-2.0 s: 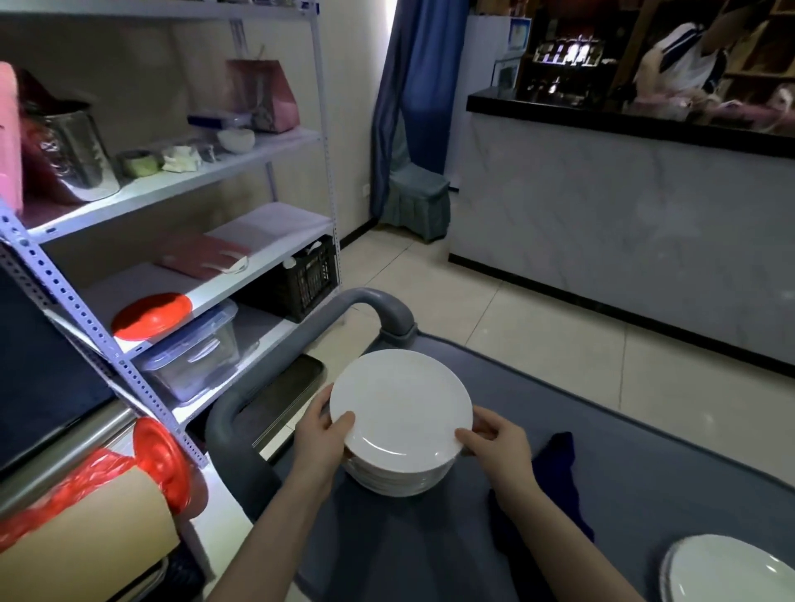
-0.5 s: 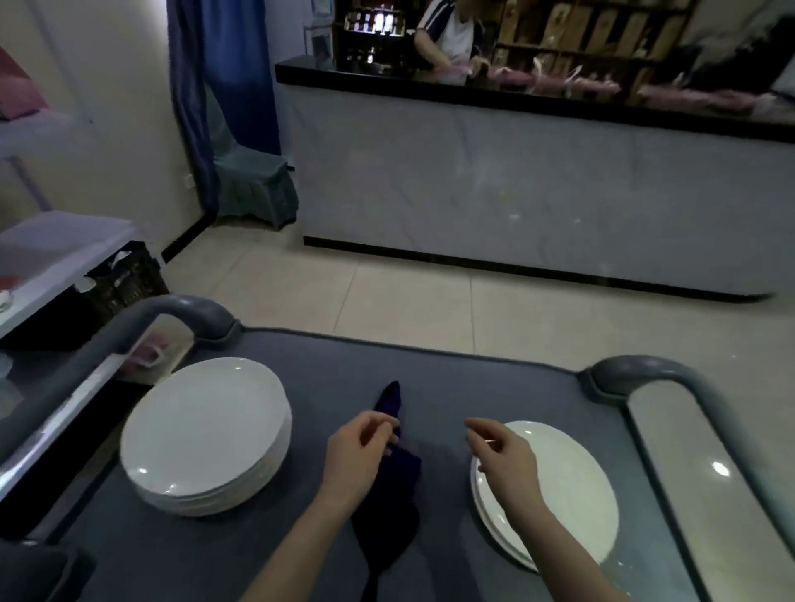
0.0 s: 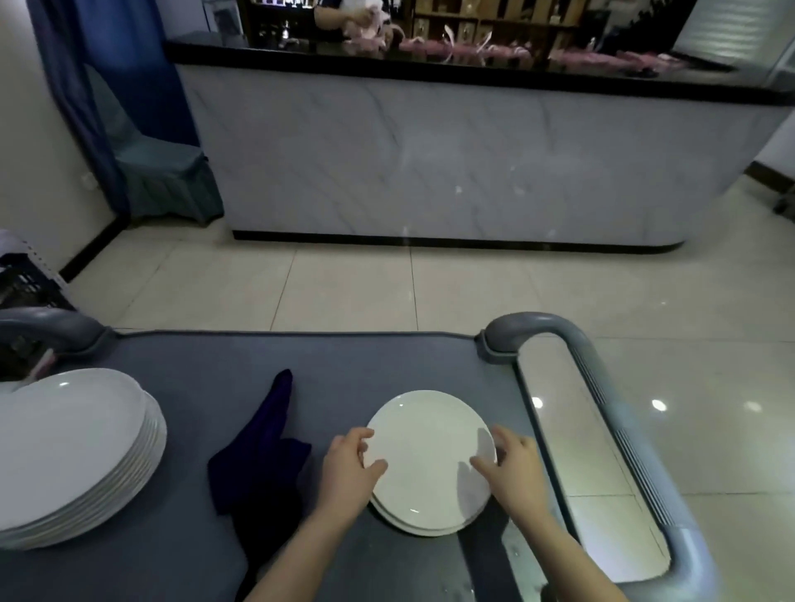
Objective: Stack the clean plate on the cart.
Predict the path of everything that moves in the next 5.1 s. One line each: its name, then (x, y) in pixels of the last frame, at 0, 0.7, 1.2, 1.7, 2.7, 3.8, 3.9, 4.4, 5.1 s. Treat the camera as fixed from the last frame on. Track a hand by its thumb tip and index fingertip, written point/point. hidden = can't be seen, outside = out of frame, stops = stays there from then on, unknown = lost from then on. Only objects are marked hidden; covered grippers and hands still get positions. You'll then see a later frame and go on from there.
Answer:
white round plate: (430, 458) (428, 456) (404, 435) (371, 413) (300, 427) (299, 430) (314, 413) (280, 451) (281, 447)
dark navy cloth: (261, 472) (261, 472) (261, 472) (261, 472) (194, 447) (241, 410) (245, 415) (258, 426) (256, 425)
left hand: (381, 463)/(374, 436) (375, 464)/(369, 442) (347, 441)/(341, 423) (245, 421)/(242, 403) (245, 354)/(247, 336) (304, 400)/(301, 347) (292, 419)/(289, 364) (332, 412)/(333, 358) (332, 410)/(335, 358)
right hand: (472, 463)/(487, 431) (473, 455)/(477, 436) (458, 434)/(454, 423) (428, 398)/(422, 390) (362, 385)/(347, 375) (372, 381)/(354, 394) (390, 369)/(377, 382) (356, 389)/(336, 413) (359, 391)/(338, 414)

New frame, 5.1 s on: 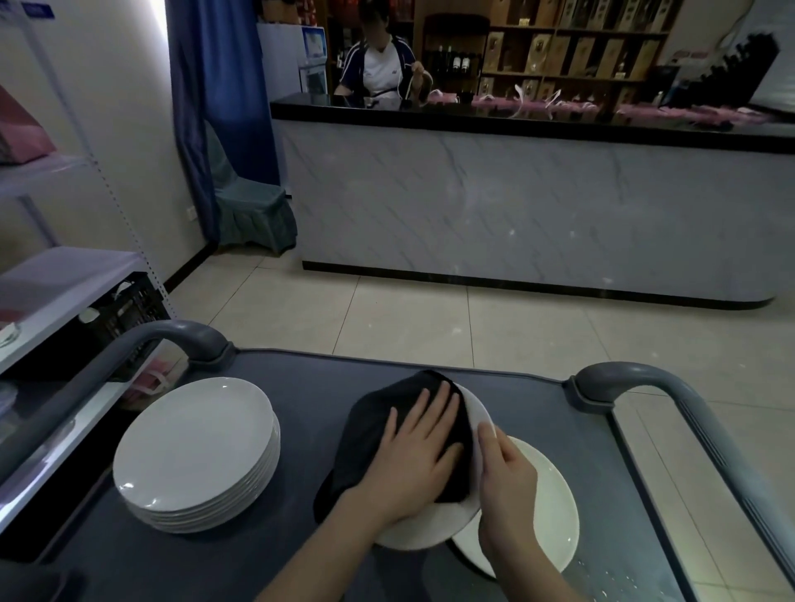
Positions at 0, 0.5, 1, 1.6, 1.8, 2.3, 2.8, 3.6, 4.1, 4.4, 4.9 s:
white round plate: (424, 467) (452, 428) (423, 469) (439, 458) (432, 452) (430, 453) (428, 461) (421, 436) (420, 444) (422, 451) (427, 453)
dark navy cloth: (391, 444) (396, 466) (388, 431) (368, 463) (365, 466) (363, 467) (364, 446) (359, 459) (359, 439) (360, 464) (362, 469)
left hand: (455, 439)/(456, 389) (458, 483)/(468, 432) (417, 405)/(408, 358) (381, 398)/(372, 417) (373, 395)/(368, 410) (372, 391)/(360, 420) (386, 383)/(373, 402) (361, 387)/(359, 404) (381, 376)/(361, 395) (374, 389)/(358, 411) (372, 396)/(369, 409)
right hand: (483, 423)/(463, 443) (509, 403)/(488, 410) (457, 413)/(439, 402) (467, 380)/(451, 374) (471, 387)/(456, 376) (469, 383)/(456, 375) (452, 379)/(438, 375) (460, 372)/(449, 379) (451, 371)/(443, 384) (448, 387)/(456, 396) (471, 390)/(475, 425)

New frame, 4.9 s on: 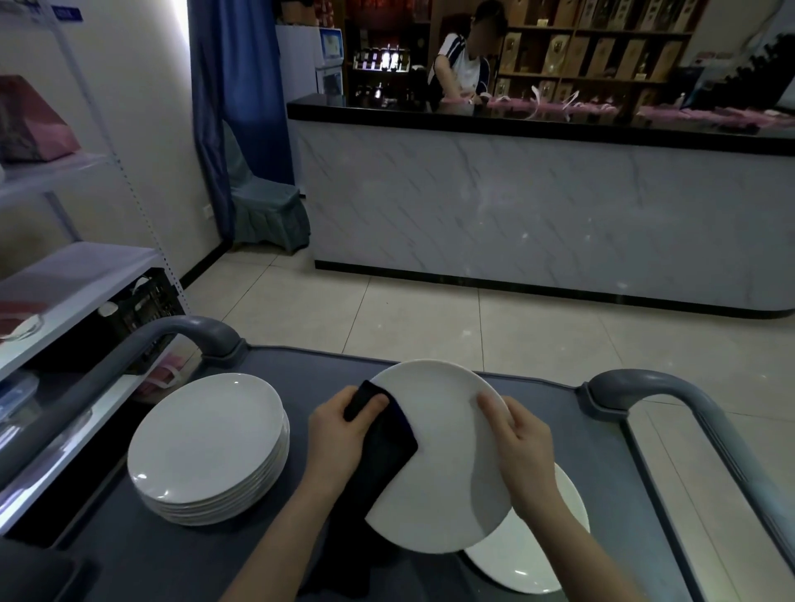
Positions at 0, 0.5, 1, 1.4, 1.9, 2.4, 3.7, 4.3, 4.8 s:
white round plate: (436, 456) (432, 457) (436, 477) (439, 464) (431, 443) (433, 468) (428, 442) (422, 438) (434, 475)
dark navy cloth: (370, 469) (371, 456) (380, 456) (370, 468) (372, 476) (374, 459) (367, 470) (366, 462) (379, 452)
left hand: (381, 397)/(378, 410) (389, 387)/(374, 405) (413, 400)/(398, 413) (386, 398)/(374, 419) (368, 397)/(365, 421) (386, 398)/(374, 420) (364, 397)/(365, 417) (364, 386)/(357, 412) (405, 396)/(386, 413)
right hand: (482, 394)/(485, 429) (472, 390)/(481, 428) (439, 392)/(457, 420) (474, 393)/(492, 432) (491, 384)/(494, 428) (455, 392)/(468, 423) (471, 379)/(471, 407) (476, 386)/(476, 423) (436, 391)/(448, 414)

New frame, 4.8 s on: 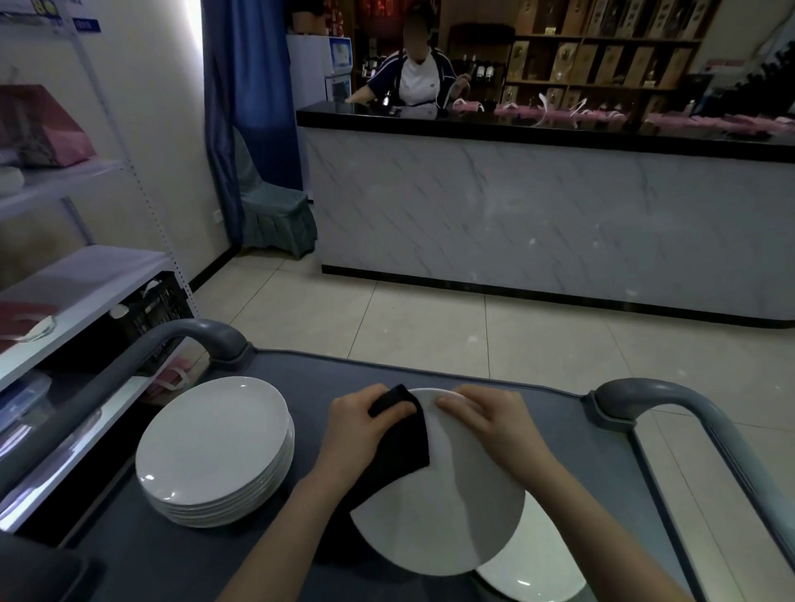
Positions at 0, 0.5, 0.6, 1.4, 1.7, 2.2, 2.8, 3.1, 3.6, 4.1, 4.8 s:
white round plate: (437, 482) (439, 469) (439, 467) (430, 442) (435, 490) (415, 422) (413, 417) (425, 417) (448, 408) (455, 404) (472, 398)
dark navy cloth: (383, 457) (381, 451) (383, 449) (374, 473) (386, 469) (367, 487) (363, 482) (372, 474) (394, 449) (380, 443) (389, 443)
left hand: (409, 402)/(390, 418) (409, 398)/(397, 410) (409, 396)/(398, 408) (368, 403)/(367, 425) (415, 418)/(403, 427) (346, 402)/(356, 420) (330, 386)/(341, 420) (327, 392)/(340, 421) (451, 468)/(443, 410) (431, 436)/(418, 388) (438, 418)/(426, 379)
right hand: (440, 398)/(451, 420) (445, 390)/(460, 415) (442, 388)/(455, 411) (480, 384)/(485, 418) (435, 411)/(447, 435) (470, 401)/(476, 378) (470, 477)/(410, 452) (446, 457)/(425, 437) (477, 419)/(458, 406) (478, 417)/(462, 398) (491, 411)/(475, 393)

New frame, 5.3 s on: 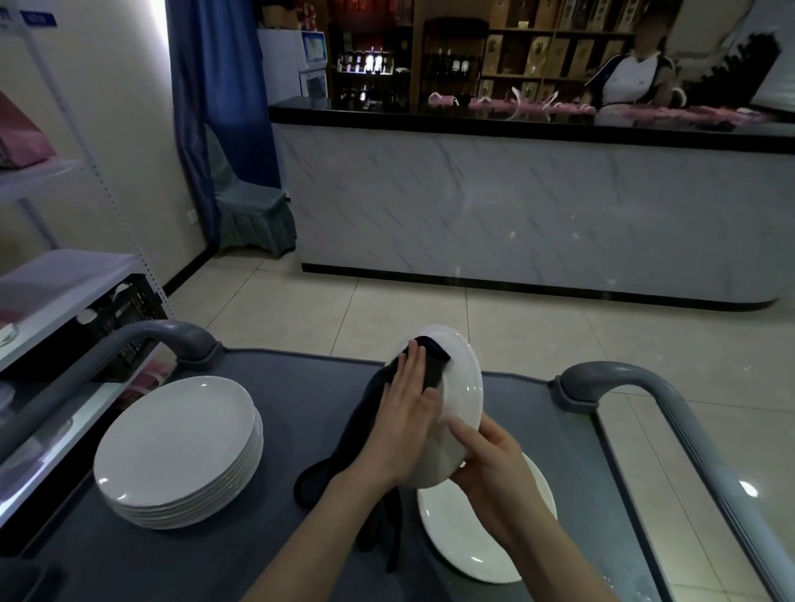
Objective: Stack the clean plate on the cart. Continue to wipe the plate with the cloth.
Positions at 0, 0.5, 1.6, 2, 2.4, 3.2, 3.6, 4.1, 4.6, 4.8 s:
white round plate: (434, 406) (457, 390) (242, 414) (182, 410) (176, 429) (173, 439) stops
white round plate: (486, 514) (486, 514) (486, 514) (486, 514) (486, 514) (486, 514) (486, 514) (505, 504) (497, 505) (525, 511)
dark navy cloth: (370, 428) (383, 459) (371, 476) (371, 476) (371, 476) (371, 476) (371, 476) (371, 476) (379, 473) (374, 479)
left hand: (433, 382)/(420, 343) (448, 467)/(426, 412) (175, 433)/(175, 409) (107, 432)/(105, 407) (95, 451)/(95, 435) (149, 439)/(159, 418) (408, 481)/(416, 464) (457, 508)/(458, 472) (412, 478)/(418, 452) (420, 479)/(415, 449)
right hand: (451, 416)/(435, 400) (483, 400)/(466, 386) (292, 416)/(289, 384) (257, 415)/(253, 390) (246, 432)/(243, 406) (305, 423)/(303, 410) (483, 463)/(482, 446) (540, 520)/(545, 499) (549, 499)/(542, 495) (585, 507)/(574, 502)

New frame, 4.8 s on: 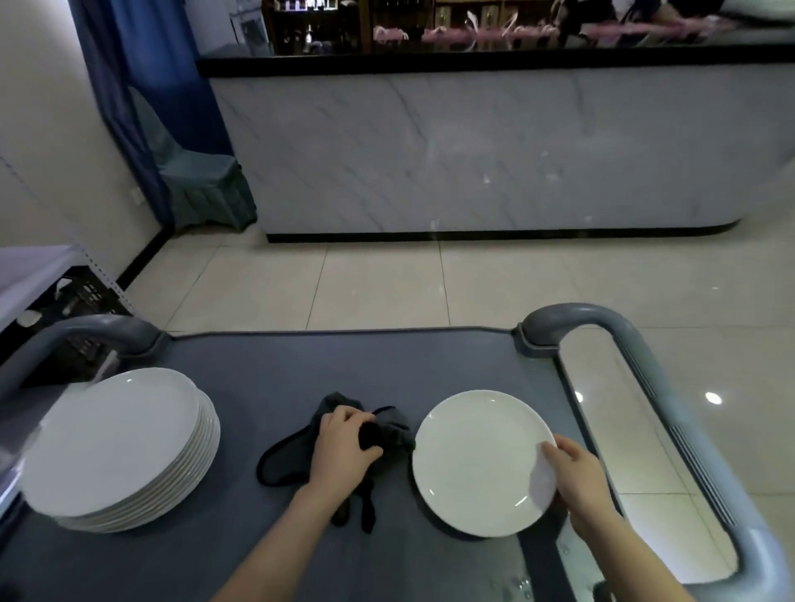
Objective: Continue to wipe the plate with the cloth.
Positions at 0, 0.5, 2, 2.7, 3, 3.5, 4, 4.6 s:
white round plate: (484, 463) (476, 440) (371, 439) (377, 413) (360, 407) (385, 391) (348, 442) (379, 454)
dark navy cloth: (338, 449) (344, 437) (327, 448) (329, 455) (340, 467) (329, 469) (304, 436) (314, 489)
left hand: (381, 445)/(376, 415) (347, 366)/(349, 367) (363, 464)/(385, 432) (335, 421)/(342, 374) (398, 449)/(408, 395) (342, 442)/(344, 388) (332, 371)/(319, 318) (319, 384)/(310, 388)
right hand: (545, 450)/(535, 446) (540, 406)/(527, 409) (422, 386)/(407, 397) (437, 360)/(432, 395) (425, 364)/(402, 386) (449, 341)/(440, 383) (374, 379)/(364, 410) (356, 375)/(344, 379)

